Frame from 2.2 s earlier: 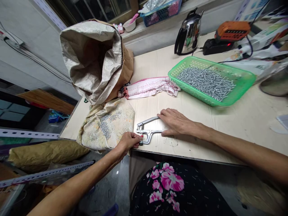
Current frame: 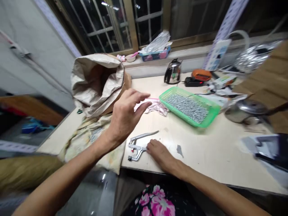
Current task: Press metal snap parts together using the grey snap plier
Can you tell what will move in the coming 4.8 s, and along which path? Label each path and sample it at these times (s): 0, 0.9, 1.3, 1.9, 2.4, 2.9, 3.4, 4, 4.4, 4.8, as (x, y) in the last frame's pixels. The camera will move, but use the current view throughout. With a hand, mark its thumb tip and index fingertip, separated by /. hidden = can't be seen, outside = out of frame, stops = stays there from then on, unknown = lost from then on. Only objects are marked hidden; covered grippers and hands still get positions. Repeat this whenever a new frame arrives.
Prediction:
grey metal snap plier: (140, 148) (140, 149) (139, 147) (139, 149) (139, 150) (140, 150) (141, 150) (148, 147) (139, 148) (140, 149)
left hand: (147, 105)/(145, 99) (129, 162)/(134, 160) (148, 162)/(152, 159) (129, 153)/(130, 154) (133, 156)/(131, 159) (134, 158)/(128, 163) (139, 156)/(137, 149) (150, 149)/(150, 147) (157, 161)/(158, 156) (134, 153)/(129, 156)
right hand: (147, 150)/(148, 152) (150, 140)/(150, 142) (149, 132)/(150, 134) (151, 151)/(152, 155) (151, 151)/(152, 156) (153, 157)/(148, 133) (153, 153)/(153, 144) (151, 149)/(153, 146) (153, 135)/(155, 136) (149, 154)/(152, 150)

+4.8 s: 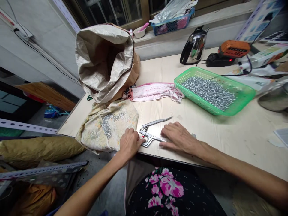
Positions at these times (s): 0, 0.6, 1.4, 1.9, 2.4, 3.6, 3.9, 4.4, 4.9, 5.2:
grey metal snap plier: (151, 135) (151, 135) (152, 136) (151, 137) (153, 136) (152, 136) (152, 135) (152, 135) (162, 133) (162, 133)
left hand: (145, 138)/(140, 140) (154, 102)/(151, 96) (122, 119)/(122, 120) (141, 141)/(140, 143) (144, 140)/(141, 143) (147, 141)/(141, 146) (147, 141)/(140, 146) (150, 140)/(146, 132) (166, 137)/(167, 126) (167, 135)/(163, 136)
right hand: (161, 140)/(164, 136) (162, 139)/(163, 139) (162, 139)/(165, 142) (165, 138)/(166, 145) (165, 137)/(166, 142) (166, 145)/(160, 119) (165, 142)/(159, 119) (164, 138)/(161, 127) (166, 137)/(168, 128) (165, 136)/(169, 133)

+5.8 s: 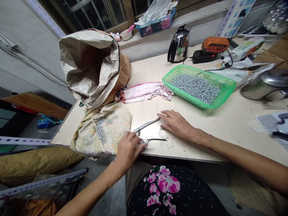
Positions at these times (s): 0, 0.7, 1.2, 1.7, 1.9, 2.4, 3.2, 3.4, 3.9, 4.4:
left hand: (147, 142)/(144, 139) (140, 141)/(135, 145) (156, 99)/(152, 95) (106, 122)/(108, 123) (111, 123)/(109, 125) (110, 124)/(112, 126) (138, 144)/(136, 147) (138, 144)/(136, 146) (141, 147)/(137, 148) (142, 147)/(136, 148)
right hand: (161, 125)/(157, 116) (155, 139)/(157, 135) (155, 138)/(157, 137) (155, 137)/(158, 140) (156, 138)/(158, 140) (156, 138)/(158, 140) (158, 136)/(160, 142) (158, 136)/(160, 141) (158, 137)/(160, 141) (157, 145)/(153, 122)

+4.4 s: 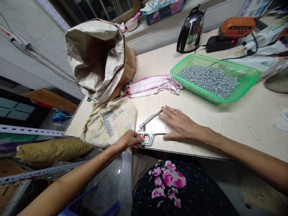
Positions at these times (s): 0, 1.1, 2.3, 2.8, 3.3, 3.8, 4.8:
grey metal snap plier: (151, 132) (151, 131) (150, 130) (147, 132) (147, 128) (147, 136) (148, 135)
left hand: (148, 142)/(142, 142) (146, 138)/(141, 141) (170, 148)/(169, 133) (132, 130)/(134, 125) (116, 118)/(118, 117) (121, 113)/(122, 115) (125, 121)/(127, 122)
right hand: (163, 140)/(159, 117) (163, 134)/(159, 120) (164, 118)/(164, 117) (152, 134)/(152, 135) (137, 141)/(137, 144) (181, 97)/(180, 88) (156, 135)/(159, 138)

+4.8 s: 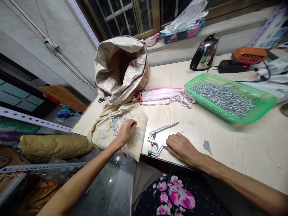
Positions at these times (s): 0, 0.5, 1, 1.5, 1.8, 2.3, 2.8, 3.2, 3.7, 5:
grey metal snap plier: (161, 143) (162, 144) (163, 143) (162, 143) (163, 143) (165, 140) (173, 139) (173, 139) (160, 141) (161, 142)
left hand: (136, 126)/(137, 127) (152, 147)/(151, 149) (154, 147)/(150, 151) (153, 147)/(150, 151) (154, 147)/(150, 151) (164, 147)/(163, 136) (173, 145)/(172, 139) (173, 142)/(171, 139) (185, 162)/(183, 148) (131, 117)/(133, 119)
right hand: (167, 145)/(170, 149) (170, 144)/(172, 150) (168, 145)/(171, 148) (175, 155)/(170, 127) (175, 150)/(170, 130) (175, 147)/(169, 131) (178, 145)/(177, 138) (177, 141)/(177, 138) (175, 123)/(175, 123) (177, 141)/(178, 138)

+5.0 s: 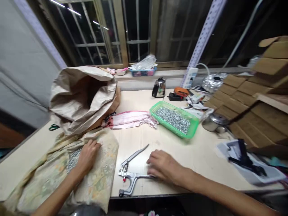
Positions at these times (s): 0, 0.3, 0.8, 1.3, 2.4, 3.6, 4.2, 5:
grey metal snap plier: (134, 175) (135, 173) (131, 173) (131, 174) (135, 176) (136, 175) (135, 175) (140, 173)
left hand: (99, 146)/(101, 149) (113, 162)/(113, 164) (127, 181)/(126, 188) (127, 183)/(124, 186) (125, 185)/(122, 190) (127, 185)/(124, 190) (128, 184)/(123, 190) (141, 183)/(144, 161)
right hand: (149, 169)/(150, 164) (142, 179)/(144, 179) (130, 181)/(126, 176) (133, 187)/(131, 181) (146, 178)/(147, 182) (143, 182)/(143, 158) (145, 178)/(142, 158) (147, 180)/(142, 157)

